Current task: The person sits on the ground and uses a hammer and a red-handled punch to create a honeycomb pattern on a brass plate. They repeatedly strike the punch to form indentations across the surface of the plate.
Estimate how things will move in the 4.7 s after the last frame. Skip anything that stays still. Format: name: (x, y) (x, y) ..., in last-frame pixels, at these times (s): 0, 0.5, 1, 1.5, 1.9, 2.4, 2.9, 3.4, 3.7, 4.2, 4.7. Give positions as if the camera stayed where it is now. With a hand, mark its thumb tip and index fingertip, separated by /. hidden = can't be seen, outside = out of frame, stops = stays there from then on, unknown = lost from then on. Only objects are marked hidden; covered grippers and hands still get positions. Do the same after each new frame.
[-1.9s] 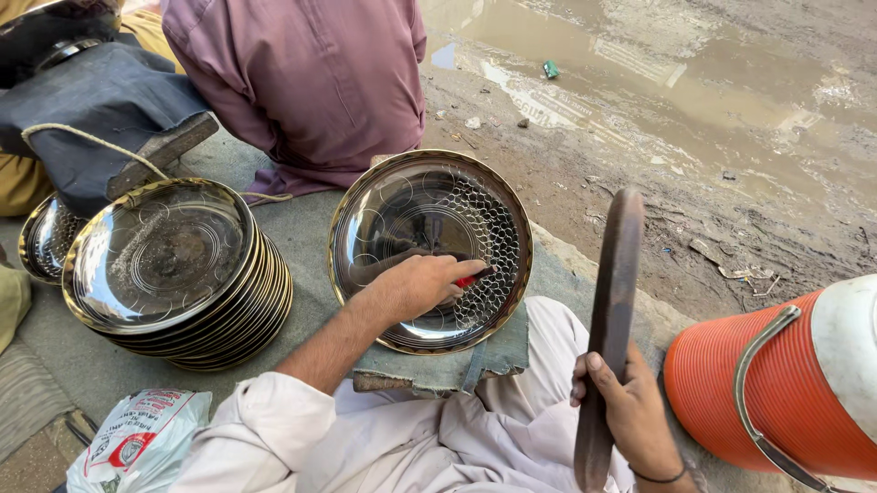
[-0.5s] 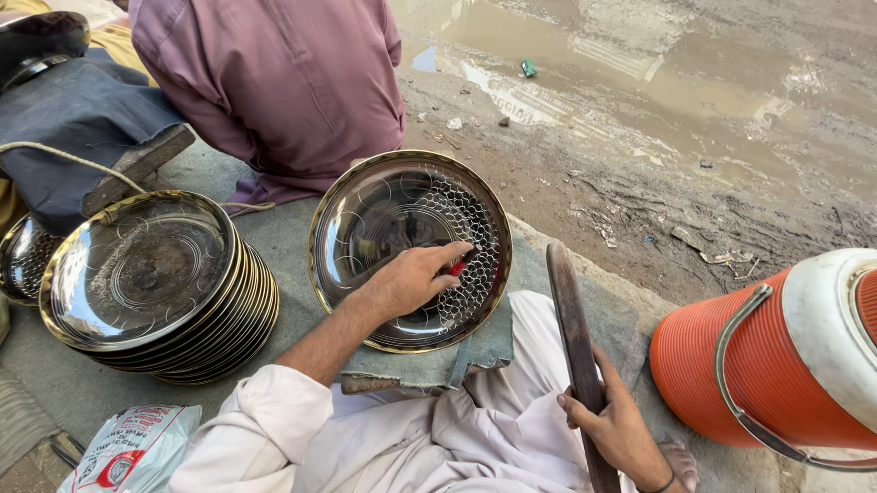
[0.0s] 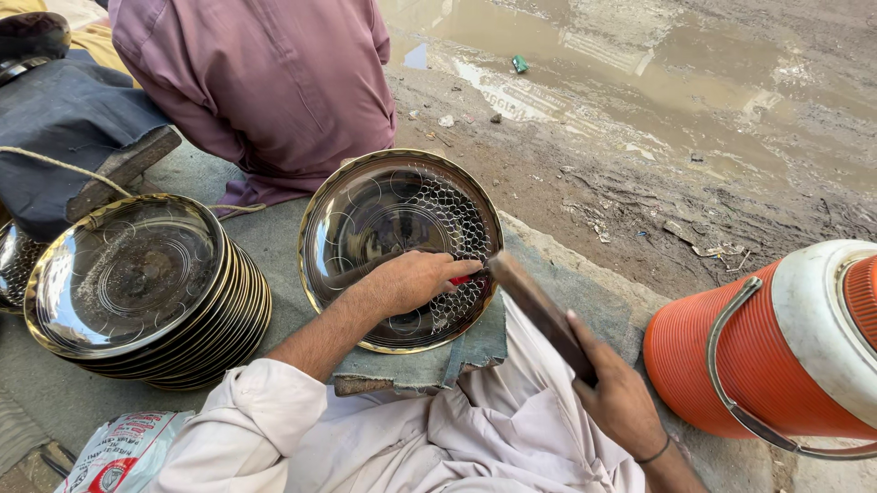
long dark wooden mallet stick: (565, 342) (522, 230) (542, 245) (575, 316) (569, 385) (557, 270) (514, 226) (534, 258) (551, 265) (565, 319) (548, 310)
red-handled punch: (462, 279) (424, 261) (439, 256) (452, 270) (464, 299) (431, 268) (393, 272) (432, 259) (440, 260) (449, 272) (444, 276)
left hand: (457, 289)/(480, 262) (434, 272)/(421, 242) (444, 268)/(439, 231) (452, 286)/(466, 247) (450, 306)/(481, 293) (437, 281)/(435, 244) (410, 275)/(387, 260) (437, 273)/(434, 231) (439, 274)/(444, 233) (448, 284)/(468, 252) (439, 289)/(454, 258)
right hand: (569, 385)/(577, 318) (539, 268)/(501, 185) (568, 262)/(517, 213) (565, 362)/(592, 293) (560, 408)/(581, 357) (549, 315)/(563, 240) (523, 225)/(457, 219) (547, 287)/(532, 219) (575, 296)/(537, 238) (557, 351)/(578, 293) (568, 351)/(559, 295)

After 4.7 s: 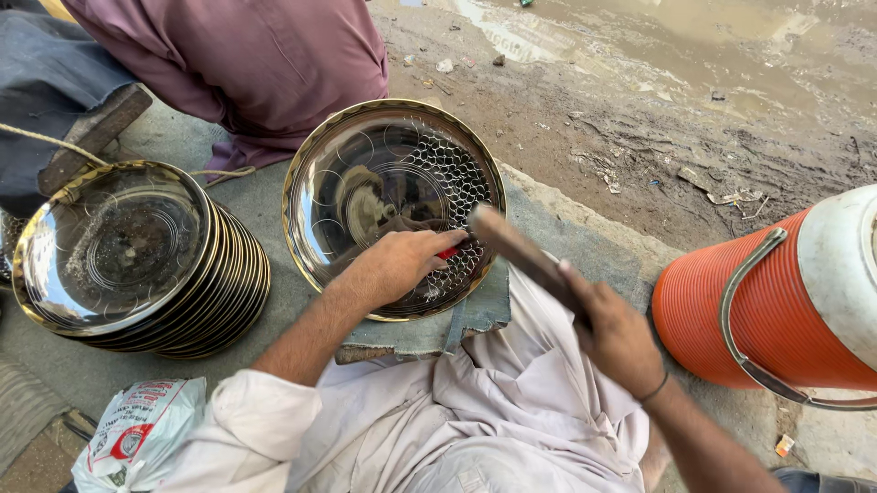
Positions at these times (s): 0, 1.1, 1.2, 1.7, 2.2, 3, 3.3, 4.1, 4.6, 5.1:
long dark wooden mallet stick: (559, 282) (540, 201) (535, 201) (574, 308) (566, 286) (538, 186) (528, 185) (571, 331) (499, 185) (539, 205)
red-handled punch: (448, 252) (431, 239) (433, 238) (456, 258) (450, 259) (411, 250) (425, 246) (458, 270) (413, 250) (421, 252)
left hand: (443, 266)/(459, 232) (439, 250)/(427, 211) (440, 251)/(428, 209) (455, 272)/(475, 234) (449, 272)/(464, 238) (424, 261)/(404, 229) (435, 261)/(420, 219) (452, 285)/(478, 253) (422, 267)/(406, 228) (429, 272)/(417, 227)
right hand: (579, 323)/(570, 266) (568, 207)/(513, 165) (554, 211)/(511, 159) (584, 350)/(587, 275) (587, 316)/(577, 257) (530, 188)/(466, 147) (542, 240)/(525, 167) (584, 368)/(585, 313) (511, 240)/(498, 158) (567, 214)/(512, 177)

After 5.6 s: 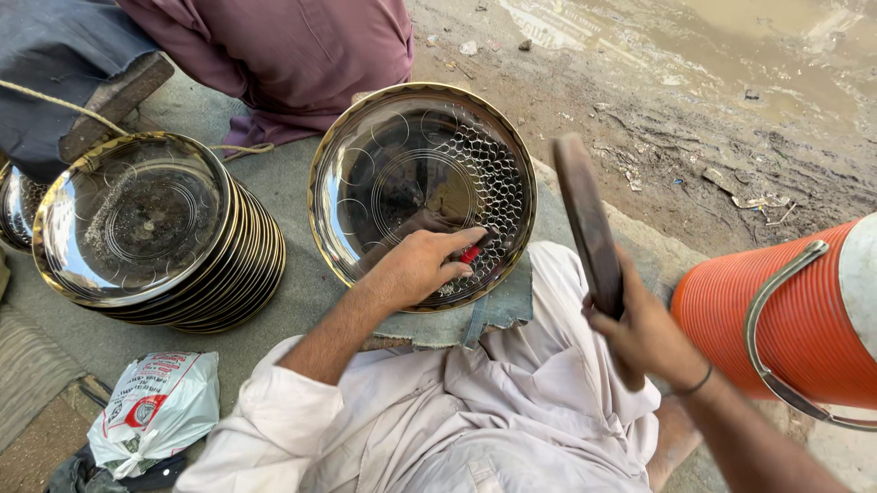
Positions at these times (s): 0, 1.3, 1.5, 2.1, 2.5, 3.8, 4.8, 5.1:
long dark wooden mallet stick: (599, 260) (493, 172) (534, 194) (600, 358) (600, 340) (532, 191) (539, 153) (520, 179)
red-handled punch: (469, 255) (411, 248) (434, 251) (473, 292) (456, 271) (376, 238) (422, 236) (426, 239)
left hand: (472, 272)/(484, 227) (427, 265)/(405, 236) (443, 273)/(431, 224) (460, 309)/(493, 280) (453, 292)/(472, 247) (395, 246)/(376, 228) (434, 254)/(417, 212) (436, 259)/(419, 214)
right hand: (589, 316)/(612, 241) (516, 211)/(467, 141) (560, 232)/(518, 160) (589, 389)/(602, 330) (590, 377)/(620, 319) (529, 236)/(544, 160) (524, 219)/(537, 169) (526, 234)/(522, 174)

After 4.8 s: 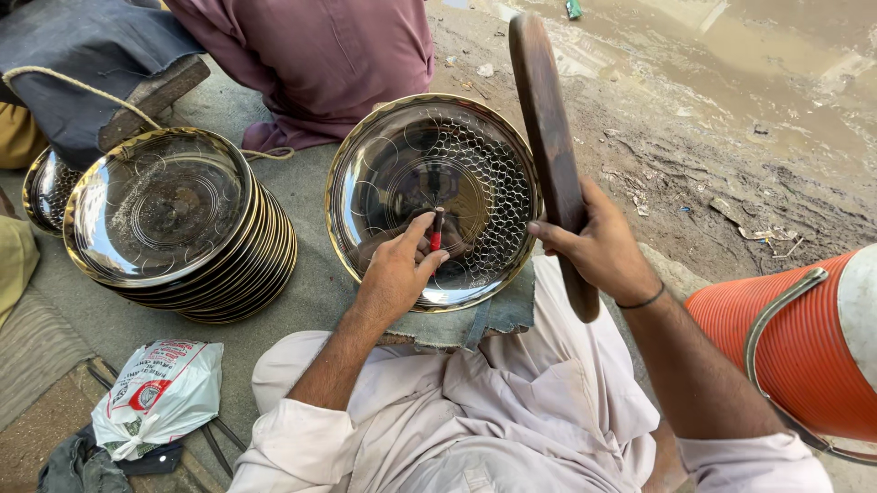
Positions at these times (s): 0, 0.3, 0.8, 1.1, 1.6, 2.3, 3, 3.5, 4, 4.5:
long dark wooden mallet stick: (554, 167) (533, 191) (570, 292) (578, 266) (540, 185) (580, 342) (516, 179) (545, 173) (552, 191) (568, 200)
red-handled punch: (436, 238) (439, 241) (452, 261) (429, 238) (419, 251) (475, 284) (420, 245) (411, 250) (432, 245) (449, 243)
left hand: (446, 256)/(433, 215) (447, 261)/(434, 217) (453, 283)/(458, 240) (440, 253)/(429, 218) (433, 262)/(408, 230) (464, 295)/(490, 275) (432, 260)/(412, 227) (427, 262)/(405, 237) (442, 263)/(430, 224) (455, 264)/(445, 223)
right hand: (535, 228)/(550, 183) (536, 244)/(536, 187) (568, 320)/(571, 266) (560, 308)/(583, 259) (523, 194)/(506, 184) (582, 370)/(595, 304) (528, 195)/(475, 146) (528, 190)/(467, 160) (576, 226)/(538, 165) (593, 222)/(553, 170)

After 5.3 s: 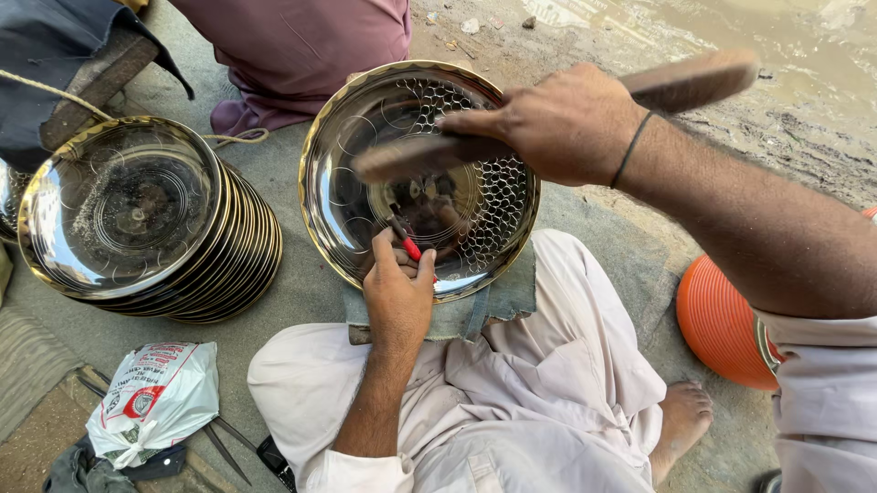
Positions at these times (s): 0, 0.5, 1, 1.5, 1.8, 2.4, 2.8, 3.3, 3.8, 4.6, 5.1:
long dark wooden mallet stick: (554, 118) (546, 158) (622, 237) (553, 140) (544, 137) (510, 141) (519, 131) (570, 120) (537, 126) (678, 316) (643, 292)
red-handled punch: (410, 246) (445, 235) (438, 236) (424, 245) (421, 247) (424, 248) (422, 248) (433, 239) (446, 233) (514, 256) (477, 223)
left hand: (429, 253)/(398, 231) (460, 255)/(439, 215) (455, 252)/(434, 220) (446, 251)/(419, 243) (444, 248)/(418, 245) (448, 254)/(420, 246) (445, 249)/(420, 252) (457, 247)/(435, 240) (470, 243)/(448, 228) (508, 275)/(533, 233) (485, 245)/(474, 204)
right hand: (501, 145)/(450, 117) (575, 203)/(530, 136) (612, 273)/(626, 195) (528, 149)/(453, 148) (507, 144)/(432, 130) (520, 152)/(447, 135) (498, 142)/(421, 134) (555, 140)/(465, 133) (549, 151)/(481, 127) (641, 344)/(691, 285) (621, 325)/(653, 253)

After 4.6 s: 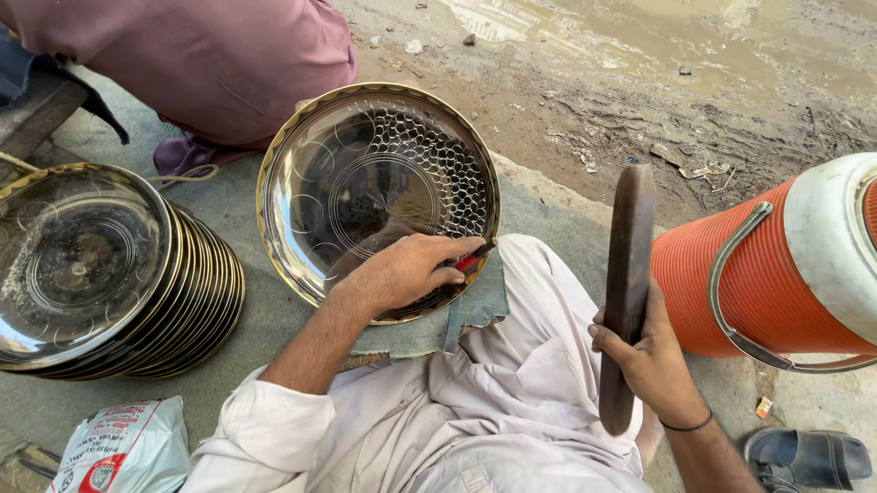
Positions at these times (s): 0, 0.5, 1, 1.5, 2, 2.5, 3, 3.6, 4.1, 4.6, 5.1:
long dark wooden mallet stick: (626, 299) (592, 281) (539, 149) (592, 218) (593, 322) (616, 307) (585, 263) (541, 143) (589, 288) (602, 314) (581, 248)
red-handled punch: (467, 262) (428, 234) (404, 243) (455, 237) (469, 256) (472, 256) (452, 245) (424, 228) (464, 250) (468, 252) (451, 239)
left hand: (464, 280)/(483, 237) (438, 254)/(423, 215) (424, 250)/(394, 230) (462, 257)/(457, 216) (472, 272)/(482, 233) (466, 275)/(488, 240) (455, 263)/(461, 220) (439, 245)/(419, 210) (465, 269)/(474, 228) (465, 269)/(483, 233) (459, 254)/(460, 211)
right hand: (597, 330)/(633, 268) (576, 315)/(595, 242) (516, 152)/(441, 136) (598, 264)/(570, 185) (587, 355)/(597, 287) (592, 341)/(623, 281) (591, 302)/(579, 234) (545, 201)/(527, 116) (594, 323)/(588, 249) (583, 342)/(618, 279) (580, 278)/(587, 207)

